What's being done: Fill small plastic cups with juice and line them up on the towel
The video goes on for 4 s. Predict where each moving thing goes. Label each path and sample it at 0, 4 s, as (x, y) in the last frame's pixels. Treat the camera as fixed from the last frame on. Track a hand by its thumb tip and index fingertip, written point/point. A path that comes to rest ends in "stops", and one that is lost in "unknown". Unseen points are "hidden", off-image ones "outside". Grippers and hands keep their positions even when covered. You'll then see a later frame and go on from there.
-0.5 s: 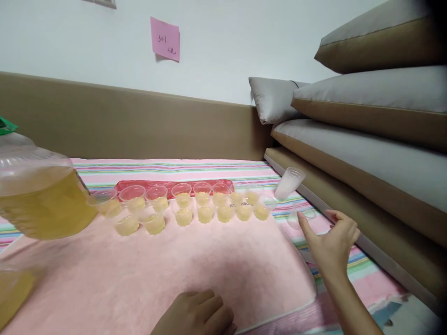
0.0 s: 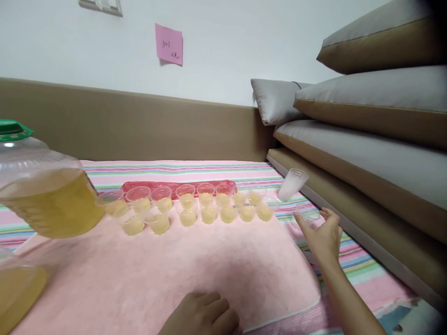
clear plastic cup: (306, 221) (195, 281)
right hand: (297, 213)/(321, 210) outside

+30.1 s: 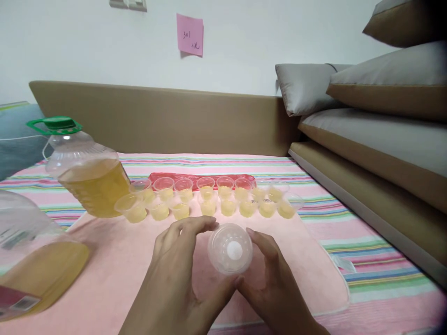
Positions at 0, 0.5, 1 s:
stack of clear plastic cups: (230, 249) (238, 249) (346, 200)
clear plastic cup: hidden (224, 238) (197, 234)
left hand: (227, 263)/(214, 226) (216, 258)/(198, 218) (195, 250)/(180, 212)
right hand: (244, 264)/(248, 233) (246, 262)/(253, 230) (316, 216)/(381, 197)

